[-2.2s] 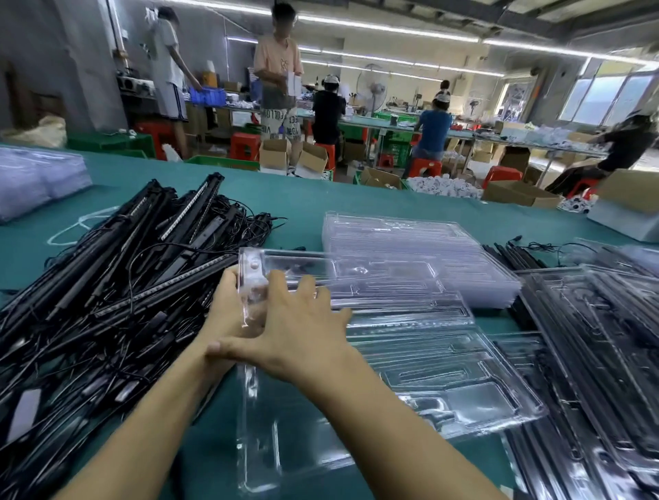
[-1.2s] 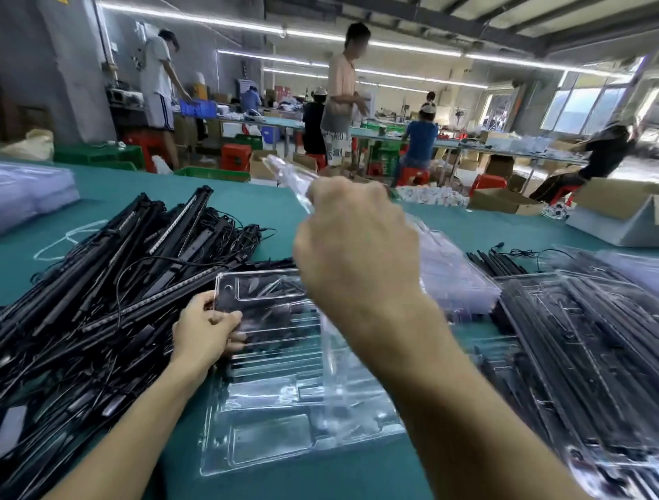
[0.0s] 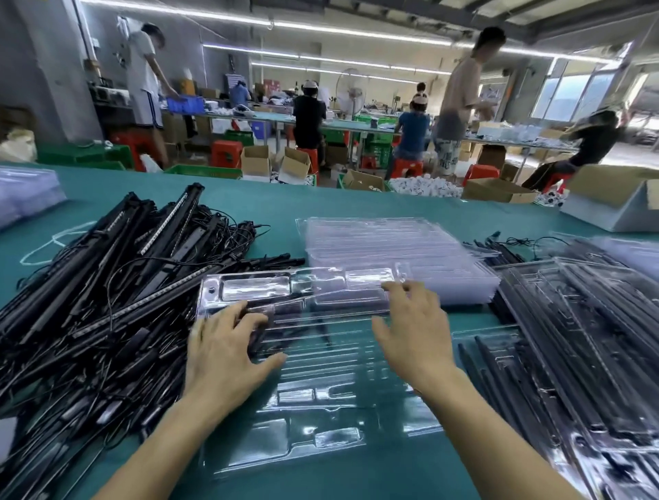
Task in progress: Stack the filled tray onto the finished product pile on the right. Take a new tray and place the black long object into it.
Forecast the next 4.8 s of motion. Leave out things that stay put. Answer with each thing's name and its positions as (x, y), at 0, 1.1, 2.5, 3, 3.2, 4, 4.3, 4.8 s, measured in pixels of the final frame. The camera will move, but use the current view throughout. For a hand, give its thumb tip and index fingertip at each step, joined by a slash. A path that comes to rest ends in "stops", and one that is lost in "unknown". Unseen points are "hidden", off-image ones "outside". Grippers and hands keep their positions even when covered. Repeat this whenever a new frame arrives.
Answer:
clear plastic tray: (324, 366) (342, 462) (344, 441) (348, 437) (348, 437) (343, 440) stops
long black rod: hidden hidden hidden hidden hidden (478, 308) (481, 312) (498, 338)
left hand: (288, 353)/(265, 316) (283, 338)/(275, 337) (337, 374)/(320, 335) (336, 375)/(320, 335) (335, 374)/(320, 335) (337, 374)/(318, 338) stops
right hand: (378, 315)/(387, 284) (490, 400)/(494, 396) (476, 323)/(481, 315) (479, 318)/(488, 311) (486, 319)/(494, 306) (486, 329)/(490, 315) (482, 327)/(498, 317) (512, 349)/(505, 345)

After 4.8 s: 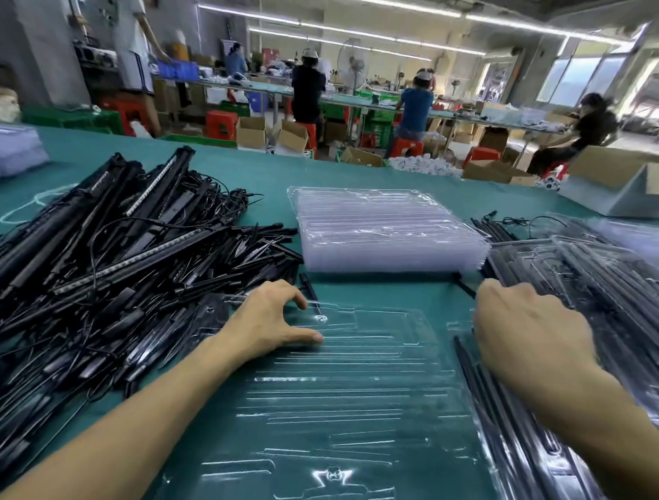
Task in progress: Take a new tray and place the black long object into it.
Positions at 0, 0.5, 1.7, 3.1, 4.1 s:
long black rod: (489, 304) (391, 319) (312, 374) (319, 352) (316, 358)
left hand: (324, 337)/(308, 309) (344, 267)/(348, 317) (333, 371)/(322, 364) (292, 365)/(278, 356) (285, 355)/(278, 358)
right hand: (502, 315)/(495, 311) (413, 351)/(390, 333) (422, 381)/(415, 373) (422, 376)/(416, 364) (415, 360)/(408, 359)

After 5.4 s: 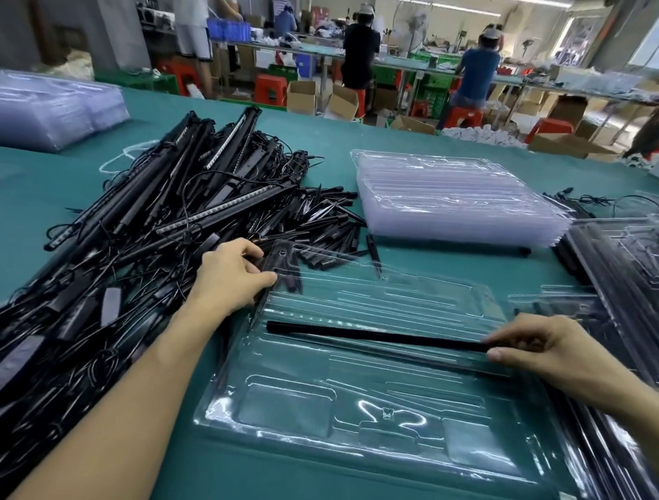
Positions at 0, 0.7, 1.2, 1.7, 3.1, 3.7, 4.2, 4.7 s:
clear plastic tray: (381, 361) (381, 353) (384, 349) (372, 357) (380, 346) stops
short black pointed stake: (374, 254) (374, 254) (374, 256) (375, 257) (424, 232) (436, 381) (426, 387) (421, 388)
left hand: (277, 274)/(263, 257) (285, 266)/(272, 274) (287, 258)/(266, 267) (298, 264)/(267, 259) (270, 251)/(260, 243) (271, 252)/(260, 244) (271, 250)/(257, 240) (278, 250)/(269, 265)
right hand: (492, 363)/(481, 345) (466, 364)/(469, 365) (377, 245)/(364, 240) (377, 255)/(374, 243) (410, 245)/(409, 238) (427, 393)/(431, 378) (435, 394)/(422, 383) (438, 397)/(414, 385)

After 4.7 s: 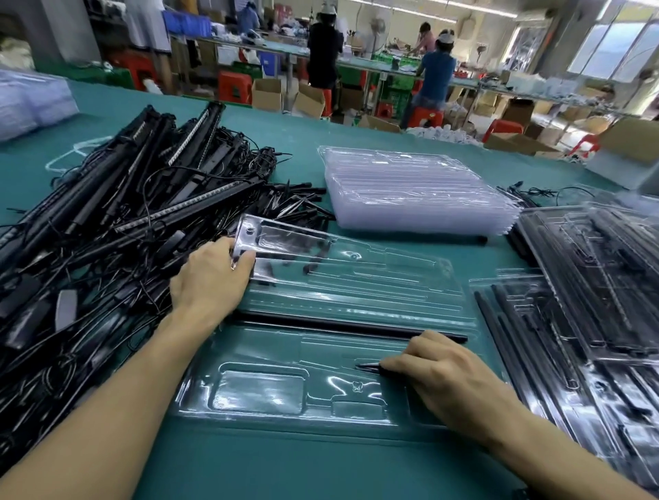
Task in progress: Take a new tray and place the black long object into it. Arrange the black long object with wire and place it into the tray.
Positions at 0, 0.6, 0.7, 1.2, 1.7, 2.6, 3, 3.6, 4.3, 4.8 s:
short black pointed stake: (391, 369) (390, 367) (391, 367) (405, 368) stops
black LED light bars with cable: (180, 209) (189, 206) (192, 204) (320, 187) (498, 221) (532, 188) (551, 169) (529, 202) (507, 236) (504, 252)
left hand: (247, 245)/(238, 260) (218, 215)/(189, 198) (216, 210)/(190, 194) (330, 184)/(357, 182) (425, 289)/(469, 241) unknown
right hand: (407, 376)/(384, 366) (401, 380)/(388, 369) (400, 378)/(387, 367) (412, 339)/(410, 311) (469, 242)/(473, 229) unknown

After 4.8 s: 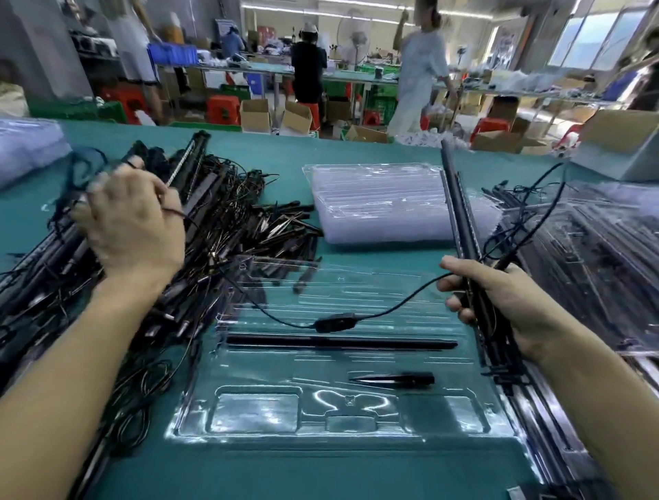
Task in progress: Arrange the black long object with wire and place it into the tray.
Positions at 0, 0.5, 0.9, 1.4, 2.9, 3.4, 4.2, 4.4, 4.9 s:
black LED light bars with cable: (474, 263) (479, 285) (441, 241) (417, 301) (412, 313) (471, 269) (418, 325) (376, 335) (368, 348)
left hand: (167, 192)/(152, 192) (272, 262)/(283, 248) (415, 311)/(396, 317) (331, 349)/(333, 322) (322, 261)/(327, 261) (322, 353)/(312, 329) (255, 269)/(256, 259) (285, 284)/(287, 287) (325, 373)/(331, 332)
right hand: (442, 260)/(440, 269) (448, 269)/(453, 273) (471, 224)/(423, 246) (440, 283)/(426, 288) (446, 295)/(439, 302) (516, 268)/(522, 275) (450, 307)/(447, 311) (414, 322)/(408, 322) (441, 341)/(440, 342)

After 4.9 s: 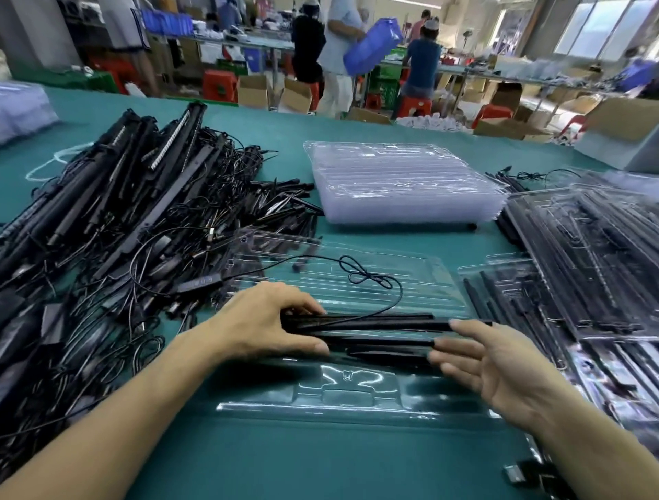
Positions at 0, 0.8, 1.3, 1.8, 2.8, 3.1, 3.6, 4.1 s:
black LED light bars with cable: (371, 328) (360, 334) (355, 337) (353, 339) (348, 338) (339, 338) (346, 342) (331, 340)
left hand: (327, 350)/(332, 310) (332, 345)/(336, 331) (338, 355)/(330, 350) (339, 356)/(327, 351) (341, 345)/(333, 330) (276, 279)/(250, 263) (292, 299)/(289, 289) (274, 236)/(265, 212)
right hand: (446, 321)/(444, 323) (456, 339)/(451, 335) (457, 349)/(453, 346) (456, 348)/(451, 344) (353, 282)/(364, 268) (378, 234)/(382, 238) (464, 278)/(470, 277) (442, 320)/(435, 303)

